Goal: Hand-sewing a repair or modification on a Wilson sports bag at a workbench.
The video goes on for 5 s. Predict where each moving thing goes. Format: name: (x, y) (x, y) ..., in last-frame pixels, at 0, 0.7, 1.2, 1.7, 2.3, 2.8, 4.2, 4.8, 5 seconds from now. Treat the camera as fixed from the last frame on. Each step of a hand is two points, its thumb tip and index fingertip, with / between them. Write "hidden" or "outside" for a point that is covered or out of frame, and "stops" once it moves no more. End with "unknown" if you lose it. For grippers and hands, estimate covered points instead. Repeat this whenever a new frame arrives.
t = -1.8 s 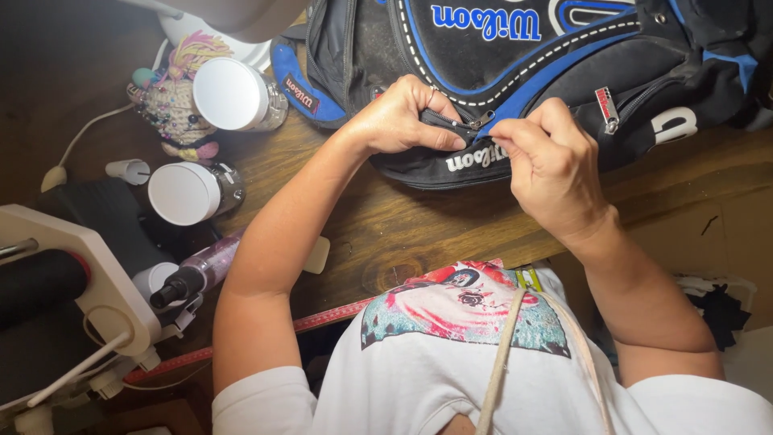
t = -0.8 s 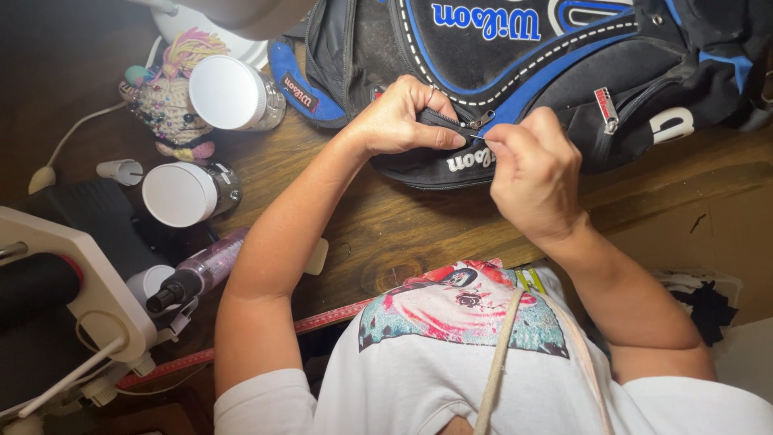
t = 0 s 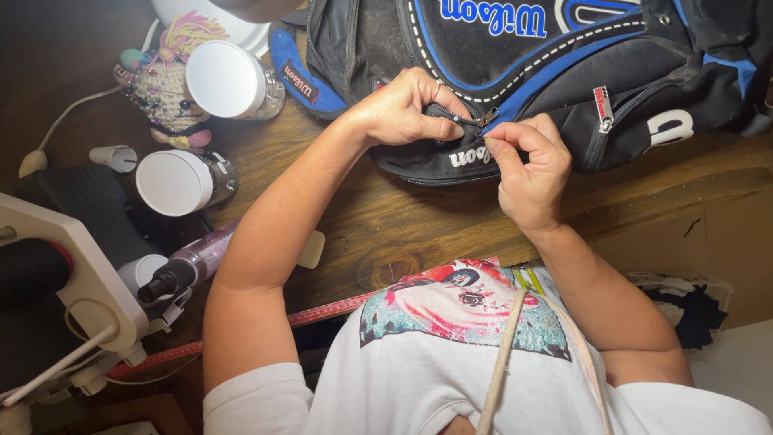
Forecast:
black and blue Wilson sports bag: (539, 65) (542, 67) (541, 72) (543, 79) (541, 83) (539, 80) (533, 71) stops
sewing needle with dark thread: (479, 134) (479, 137) (476, 137) (441, 136) (713, 209) hidden (477, 139) stops
left hand: (460, 133)/(470, 121) (446, 135)/(468, 125) (449, 135)/(468, 129) (448, 114)/(465, 112) (449, 144)/(456, 139) (458, 148)/(453, 142) stops
right hand: (493, 134)/(489, 134) (490, 133)/(492, 139) (486, 135)/(493, 136) (439, 133)/(452, 139) outside/(754, 169) (561, 130)/(567, 136) (502, 132)/(489, 132) stops

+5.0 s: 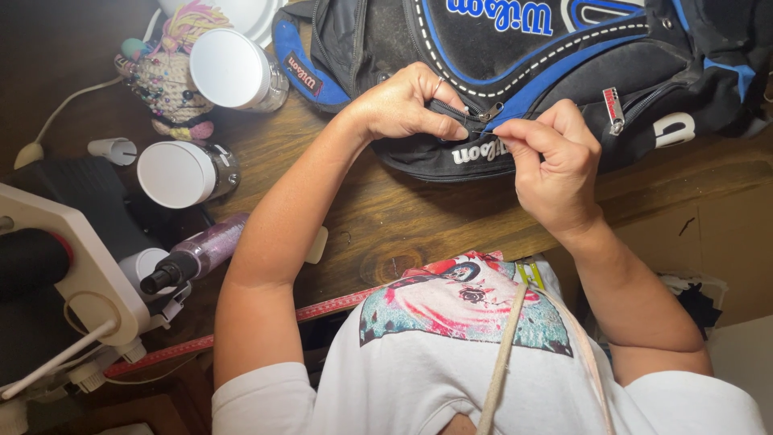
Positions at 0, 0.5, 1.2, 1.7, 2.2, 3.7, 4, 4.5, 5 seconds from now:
left hand: (465, 137)/(464, 131) (465, 137)/(460, 134) (465, 137)/(459, 134) (465, 135)/(460, 132) (466, 136)/(455, 136) (454, 128)/(458, 131) (455, 122)/(462, 128) (454, 129)/(467, 128) (463, 136)/(474, 122)
right hand: (507, 127)/(500, 125) (509, 129)/(500, 127) (510, 130)/(500, 128) (509, 132)/(499, 133) (496, 135)/(495, 134) (501, 139)/(507, 146) (497, 140)/(507, 152) (449, 130)/(465, 123) (465, 108)/(477, 95)

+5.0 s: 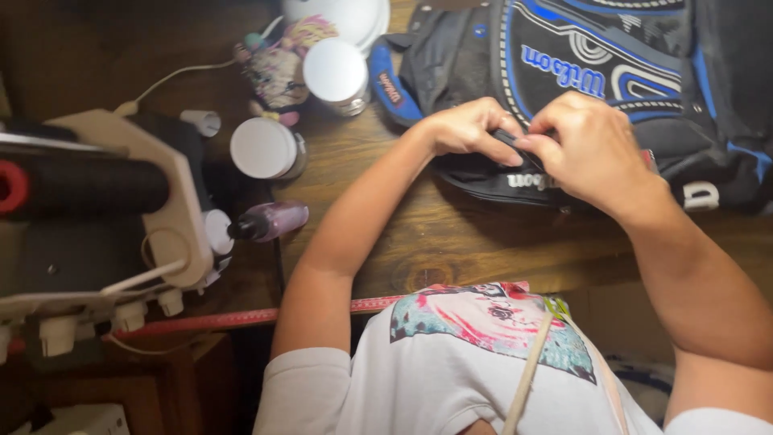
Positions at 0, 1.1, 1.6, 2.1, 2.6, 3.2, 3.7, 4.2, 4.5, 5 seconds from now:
black and blue Wilson sports bag: (594, 123) (598, 130) (566, 114) (599, 128) (608, 127) (609, 128) (603, 127) (602, 123) stops
left hand: (517, 163)/(527, 155) (515, 155)/(524, 152) (490, 154)/(505, 154) (497, 157)/(519, 157) (499, 166)/(523, 154) (513, 167)/(520, 163) (517, 168)/(516, 167) (513, 167)/(513, 165) stops
right hand: (523, 140)/(534, 132) (282, 50)/(287, 57) (430, 128)/(432, 106) (525, 150)/(531, 163) (513, 133)/(521, 140) (376, 195)/(348, 177) (736, 157)/(732, 159) (561, 165)/(558, 163) (556, 165)/(555, 163) (566, 165)/(550, 167)

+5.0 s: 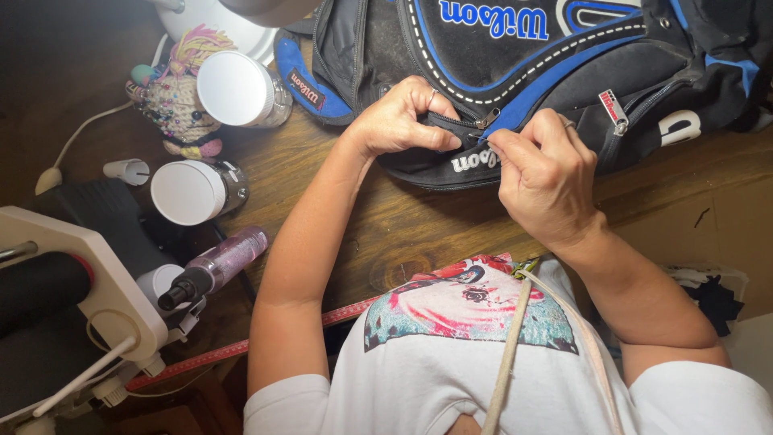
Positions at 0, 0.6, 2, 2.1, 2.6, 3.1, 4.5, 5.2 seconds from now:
left hand: (458, 144)/(452, 144) (457, 136)/(454, 144) (449, 134)/(465, 133) (447, 135)/(461, 137) (440, 154)/(454, 142) (457, 149)/(458, 141) (444, 140)/(447, 140) (448, 144)/(444, 139)
right hand: (512, 134)/(493, 141) (492, 130)/(491, 136) (475, 133)/(473, 116) (454, 131)/(460, 117) (361, 188)/(352, 181) (312, 213)/(270, 207) (501, 137)/(477, 136) (491, 142)/(477, 141)

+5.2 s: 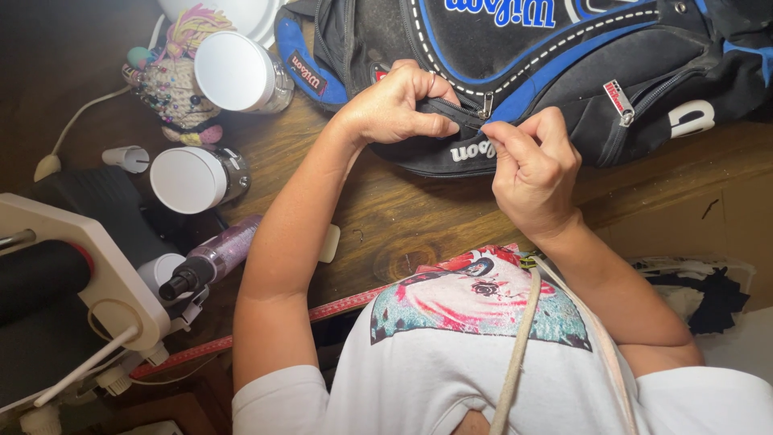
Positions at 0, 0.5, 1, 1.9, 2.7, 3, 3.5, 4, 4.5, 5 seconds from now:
black and blue Wilson sports bag: (548, 58) (550, 57) (547, 56) (559, 54) (561, 67) (561, 67) (560, 66) (557, 65) stops
sewing needle with dark thread: (479, 130) (479, 129) (479, 128) (500, 127) (495, 131) (491, 133) (490, 133) (478, 131) stops
left hand: (456, 129)/(452, 124) (456, 128)/(452, 126) (455, 127)/(455, 124) (463, 128)/(463, 124) (462, 130)/(465, 128) stops
right hand: (501, 126)/(488, 125) (501, 127)/(489, 124) (493, 127)/(488, 130) (519, 126)/(509, 126) (516, 122)/(504, 124) (512, 125)/(501, 127) (510, 124)/(497, 126) (491, 129)/(488, 130) (492, 138)/(488, 138) (493, 144)/(489, 142)

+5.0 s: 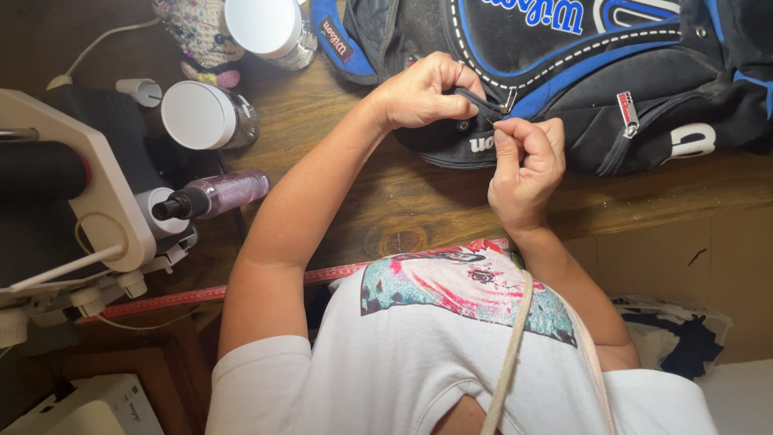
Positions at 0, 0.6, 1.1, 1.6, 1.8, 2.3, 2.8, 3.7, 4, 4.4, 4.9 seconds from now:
right hand: (502, 129)/(498, 127) (498, 126)/(499, 124) (502, 129)/(501, 126) (514, 123)/(507, 120) (511, 121)/(507, 120) (512, 116)/(505, 116) (501, 118)/(500, 118) (500, 127)/(499, 126) stops

